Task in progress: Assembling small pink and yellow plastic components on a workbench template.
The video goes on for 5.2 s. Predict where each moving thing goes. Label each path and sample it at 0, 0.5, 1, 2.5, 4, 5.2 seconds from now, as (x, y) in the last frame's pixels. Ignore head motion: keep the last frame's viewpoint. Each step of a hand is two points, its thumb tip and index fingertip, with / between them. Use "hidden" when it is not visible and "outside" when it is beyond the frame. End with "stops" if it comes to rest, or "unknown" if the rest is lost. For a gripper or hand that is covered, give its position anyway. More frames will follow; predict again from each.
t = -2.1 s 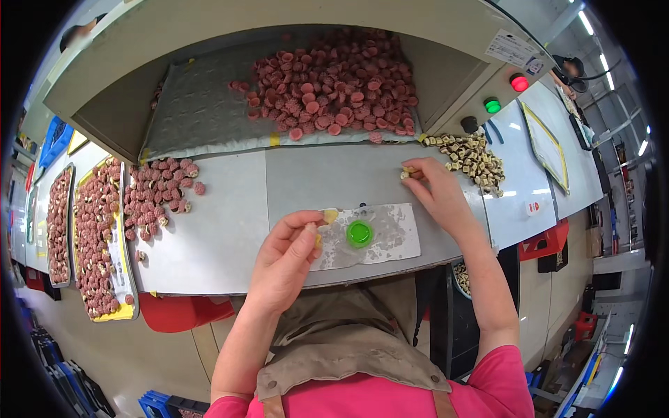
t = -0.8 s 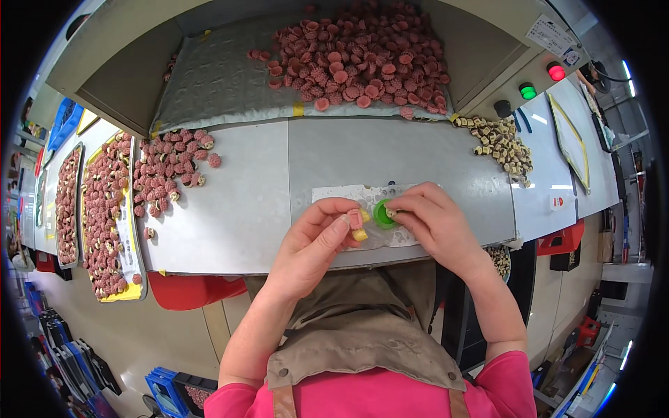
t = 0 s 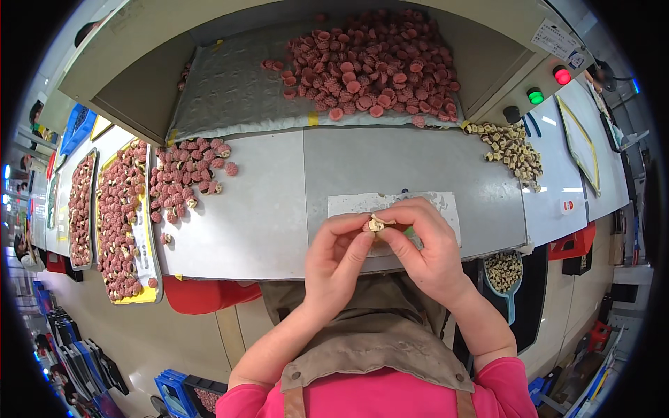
pink plastic cap: (369, 227) (379, 243) (382, 247) hidden hidden hidden
cream and brown figure head: (376, 225) (383, 242) (387, 246) hidden hidden hidden
left hand: (361, 234)/(364, 213) (368, 233)/(371, 200) (379, 239)/(381, 204) (131, 251)/(128, 243) (319, 120)/(318, 94) (313, 120)/(306, 98)
right hand: (383, 237)/(383, 220) (379, 258)/(381, 227) (382, 263)/(385, 235) (471, 165)/(468, 150) (450, 125)/(453, 107) (453, 156)/(441, 137)

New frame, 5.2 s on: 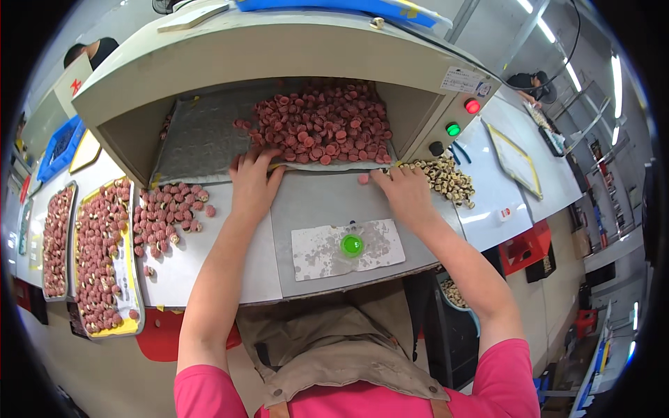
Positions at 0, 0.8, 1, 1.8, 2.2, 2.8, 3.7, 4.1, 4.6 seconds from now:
pink plastic cap: (363, 179) (363, 179) (363, 179) (363, 179) (359, 190) (315, 233) (323, 238) (333, 243) (334, 244)
cream and brown figure head: hidden hidden hidden hidden (408, 171) (383, 193) (380, 196) (360, 238) (353, 240)
left hand: (280, 169)/(275, 152) (279, 169)/(276, 150) (282, 169)/(279, 150) (319, 178)/(323, 161) (361, 194)/(364, 187) (308, 232)/(316, 223) (315, 242)/(321, 229) (326, 244)/(332, 233) (326, 245)/(334, 235)
right hand: (389, 189)/(379, 176) (404, 193)/(395, 177) (395, 187)/(385, 172) (421, 185)/(418, 177) (412, 175)/(410, 165) (385, 202)/(388, 190) (386, 200)/(386, 192) (371, 240)/(365, 231) (364, 243)/(359, 234)

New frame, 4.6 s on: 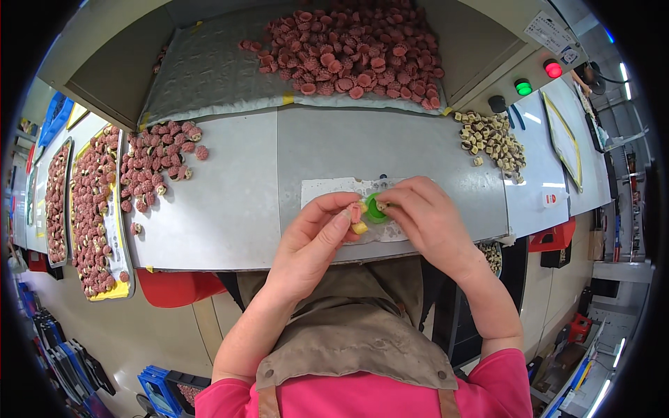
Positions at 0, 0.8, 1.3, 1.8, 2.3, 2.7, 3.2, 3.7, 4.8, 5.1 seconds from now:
pink plastic cap: (354, 212) (363, 217) (364, 236) (368, 233) (368, 232) (360, 231) hidden hidden hidden hidden
cream and brown figure head: (382, 206) (371, 214) (370, 234) (366, 235) (365, 231) (360, 227) hidden hidden hidden hidden
cream and brown figure head: hidden hidden hidden hidden hidden hidden hidden (450, 176) (438, 167) (439, 168)
left hand: (343, 215)/(355, 198) (355, 222)/(366, 203) (353, 224)/(359, 191) (356, 224)/(368, 197) (358, 221)/(368, 197) (356, 231)/(359, 207) (94, 246)/(89, 236) (314, 93)/(311, 78) (305, 203)/(320, 184) (307, 202)/(324, 183)
right hand: (395, 212)/(390, 199) (373, 229)/(376, 210) (370, 251)/(370, 221) (370, 252)/(373, 224) (379, 244)/(373, 222) (381, 246)/(373, 223) (477, 150)/(481, 141) (456, 183)/(456, 173) (447, 174)/(445, 158) (448, 175)/(444, 162)

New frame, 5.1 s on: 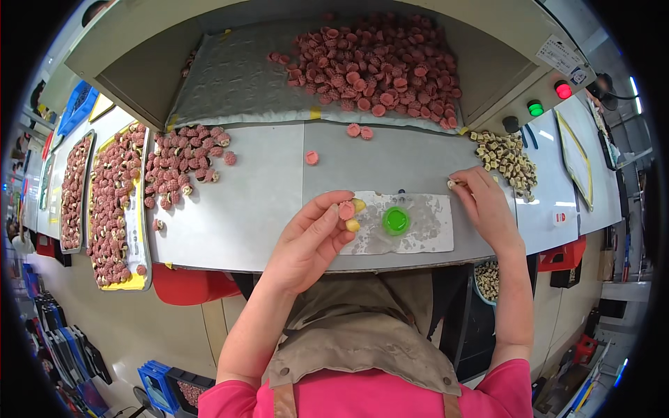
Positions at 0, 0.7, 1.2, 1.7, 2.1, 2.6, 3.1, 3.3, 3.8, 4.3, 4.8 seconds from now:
pink plastic cap: (346, 210) (354, 217) (360, 226) (364, 228) (366, 226) (367, 230) (370, 230) (373, 240) (380, 244) (403, 244) (410, 241)
cream and brown figure head: (452, 184) (393, 223) (402, 218) (369, 230) (371, 226) (370, 230) (373, 230) (377, 241) (385, 247) (401, 250) (403, 241)
left hand: (330, 210)/(345, 194) (347, 225)/(353, 202) (348, 223)/(360, 213) (351, 221)/(365, 216) (354, 229)/(361, 214) (356, 233)/(361, 218) (355, 227)/(363, 205) (368, 232)/(366, 199) (368, 236)/(370, 202) (395, 239)/(400, 210) (398, 223)/(406, 214)
right hand: (460, 190)/(457, 179) (401, 229)/(398, 219) (405, 230)/(405, 218) (377, 237)/(378, 223) (378, 235)/(381, 220) (376, 239)/(382, 226) (375, 246)/(383, 217) (370, 260)/(373, 225) (374, 269)/(377, 237) (390, 266)/(400, 233) (413, 254)/(411, 231)

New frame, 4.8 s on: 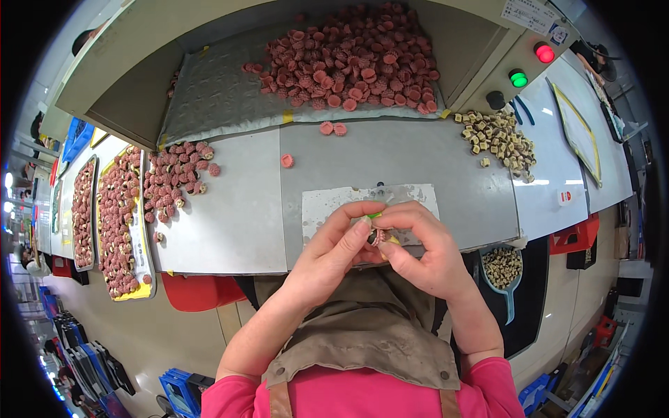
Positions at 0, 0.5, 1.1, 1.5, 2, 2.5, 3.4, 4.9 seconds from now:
pink plastic cap: (287, 161) (287, 161) (287, 161) (287, 161) (287, 161) (287, 161) (280, 184) (335, 207)
cream and brown figure head: hidden hidden hidden hidden hidden hidden (471, 132) (417, 154)
left hand: (363, 219)/(379, 208) (361, 211)/(380, 199) (369, 245)/(371, 210) (368, 247)/(371, 214) (363, 232)/(374, 208) (133, 262)/(126, 261) (294, 192)/(289, 181) (306, 211)/(326, 191)
right hand: (384, 250)/(379, 226) (387, 241)/(384, 220) (389, 242)/(391, 228) (388, 245)/(390, 233) (388, 245)/(388, 224) (459, 200)/(457, 182) (477, 146)/(478, 135) (426, 161)/(423, 150)

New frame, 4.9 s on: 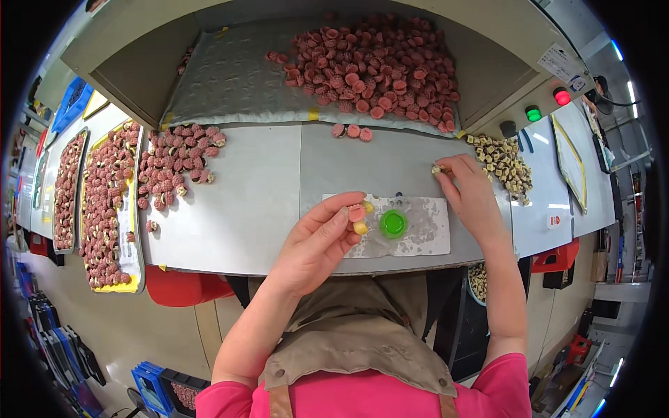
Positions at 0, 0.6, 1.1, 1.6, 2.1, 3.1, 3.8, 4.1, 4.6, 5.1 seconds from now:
pink plastic cap: (356, 212) (359, 217) (367, 226) (366, 228) (371, 229) (384, 243) (381, 244) (380, 244) hidden hidden
cream and brown figure head: (436, 169) (390, 221) (399, 220) (372, 230) (375, 228) (378, 242) (375, 242) (376, 241) hidden hidden
cream and brown figure head: hidden hidden hidden hidden hidden hidden hidden hidden (487, 156) (468, 184)
left hand: (337, 214)/(356, 195) (352, 224)/(356, 200) (353, 221)/(369, 211) (350, 221)/(370, 215) (359, 228)/(370, 212) (373, 233)/(383, 206) (370, 235)/(379, 207) (372, 239)/(381, 209) (114, 242)/(110, 227) (338, 139)/(341, 118)
right hand: (444, 177)/(442, 165) (403, 227)/(399, 216) (408, 230)/(404, 215) (382, 238)/(380, 221) (380, 241)/(384, 225) (376, 258)/(377, 222) (389, 250)/(382, 233) (387, 251)/(377, 234) (490, 165)/(493, 155) (468, 191)/(469, 179)

